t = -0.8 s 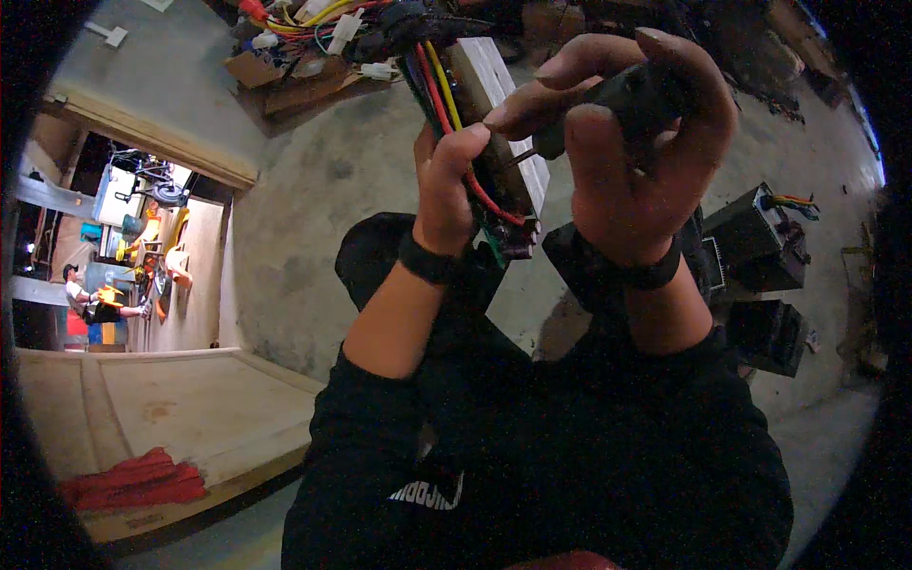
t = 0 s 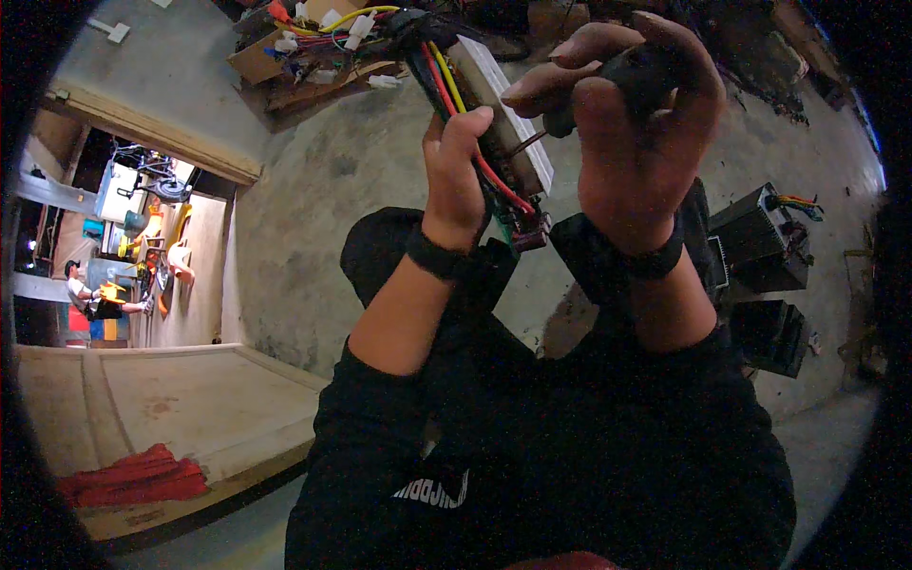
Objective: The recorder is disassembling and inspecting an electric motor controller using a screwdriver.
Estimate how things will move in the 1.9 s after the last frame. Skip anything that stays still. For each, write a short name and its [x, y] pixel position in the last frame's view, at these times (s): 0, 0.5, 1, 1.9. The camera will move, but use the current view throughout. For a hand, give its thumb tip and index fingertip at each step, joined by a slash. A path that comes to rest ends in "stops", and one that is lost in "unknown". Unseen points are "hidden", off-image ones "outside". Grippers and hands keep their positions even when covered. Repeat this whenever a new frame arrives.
silver motor controller with colored wires: [492, 140] [494, 139] [499, 138] [516, 168]
black-handled screwdriver: [620, 90] [615, 88] [598, 92] [525, 107]
left hand: [480, 109]/[504, 91] [480, 104]/[504, 88] [483, 103]/[515, 86] [506, 109]/[527, 110]
right hand: [583, 87]/[648, 8] [581, 85]/[634, 12] [556, 99]/[610, 18] [525, 135]/[486, 49]

